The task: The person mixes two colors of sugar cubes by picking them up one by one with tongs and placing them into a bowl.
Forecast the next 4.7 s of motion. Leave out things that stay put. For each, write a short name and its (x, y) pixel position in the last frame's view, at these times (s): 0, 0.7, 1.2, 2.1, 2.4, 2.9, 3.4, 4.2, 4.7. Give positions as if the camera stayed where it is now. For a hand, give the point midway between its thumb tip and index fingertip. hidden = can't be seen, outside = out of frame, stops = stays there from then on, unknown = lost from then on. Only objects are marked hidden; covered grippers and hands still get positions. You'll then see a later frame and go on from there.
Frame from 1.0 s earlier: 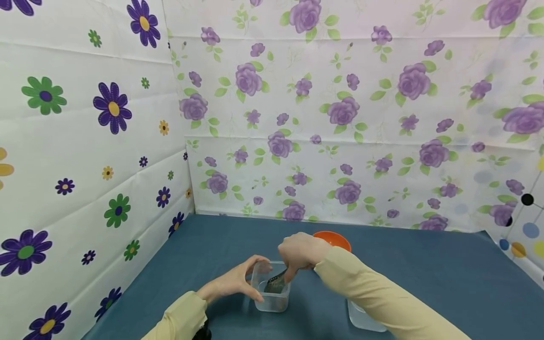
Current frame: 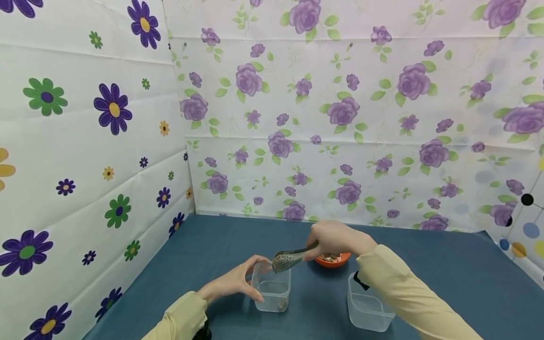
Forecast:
metal tongs: (292, 257) (324, 242) (340, 241) (343, 244) (338, 244) (318, 246) (294, 261) (284, 273) (278, 281)
brown sugar cube: (276, 270) (307, 252) (326, 252) hidden hidden hidden hidden hidden hidden
right hand: (305, 259) (336, 245) (350, 246) (356, 246) (352, 247) (333, 248) (308, 260) (293, 266) (283, 272)

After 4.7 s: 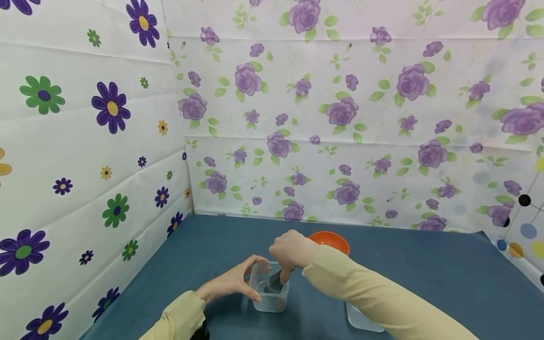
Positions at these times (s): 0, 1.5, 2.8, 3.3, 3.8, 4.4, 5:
metal tongs: (276, 281) (278, 286) (288, 259) (312, 244) (333, 238) (339, 241) (338, 239)
brown sugar cube: hidden hidden (274, 274) (297, 256) (319, 247) (327, 250) hidden
right hand: (281, 272) (276, 277) (303, 257) (327, 246) (345, 241) (350, 244) (350, 240)

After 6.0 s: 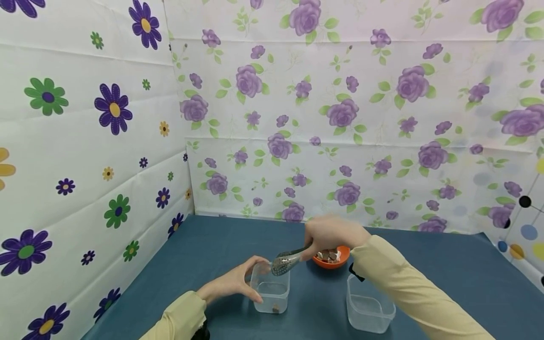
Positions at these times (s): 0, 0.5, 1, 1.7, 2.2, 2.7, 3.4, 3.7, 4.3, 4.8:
metal tongs: (290, 260) (280, 276) (278, 280) (280, 286) (279, 280) (285, 267) (301, 251) (320, 244) (337, 242) (335, 242)
brown sugar cube: (275, 310) (275, 310) (275, 310) hidden hidden (271, 280) (286, 263) (305, 255) (324, 251) hidden
right hand: (305, 258) (295, 269) (289, 274) (287, 280) (290, 272) (300, 262) (317, 250) (332, 246) (347, 244) (345, 245)

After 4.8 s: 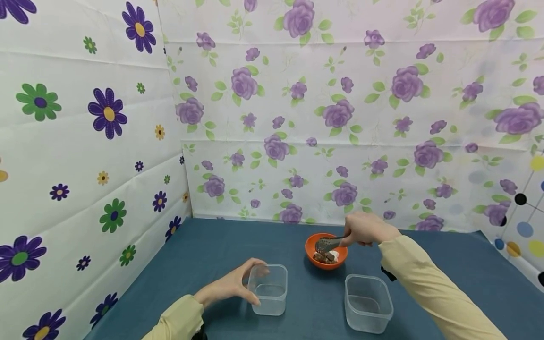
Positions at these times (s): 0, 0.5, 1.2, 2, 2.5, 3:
metal tongs: (332, 243) (333, 242) (361, 228) (398, 245) (397, 253) hidden
right hand: (342, 245) (344, 245) (367, 240) (400, 254) (398, 263) unknown

